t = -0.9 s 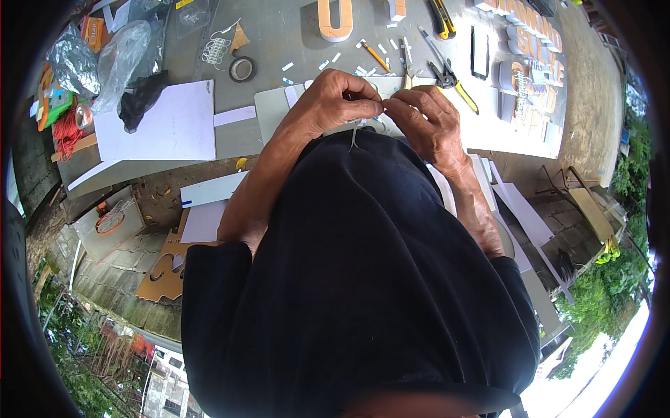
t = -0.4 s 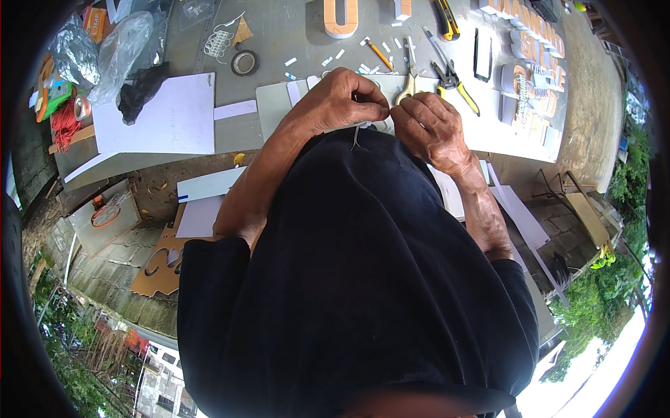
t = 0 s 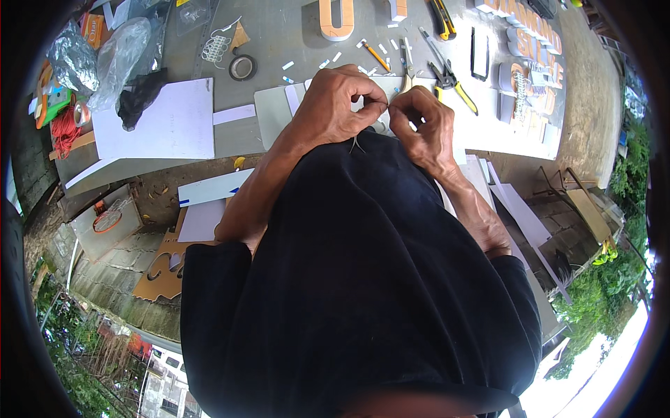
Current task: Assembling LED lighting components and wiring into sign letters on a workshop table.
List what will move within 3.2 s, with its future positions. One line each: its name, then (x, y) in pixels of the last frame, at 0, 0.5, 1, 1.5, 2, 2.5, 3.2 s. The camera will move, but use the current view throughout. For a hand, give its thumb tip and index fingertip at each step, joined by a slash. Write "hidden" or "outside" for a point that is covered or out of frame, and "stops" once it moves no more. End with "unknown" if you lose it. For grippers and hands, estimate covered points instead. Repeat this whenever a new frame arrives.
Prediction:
thin white two-strand wire: (356, 136) (359, 130) (359, 132) (361, 129) (361, 130) (366, 125) (367, 125)
right hand: (395, 114)/(396, 109) (393, 118)/(395, 97) (399, 128)/(392, 110) (394, 109)/(395, 102) (395, 119)/(394, 109) (388, 115)/(393, 94) (383, 113)/(391, 101)

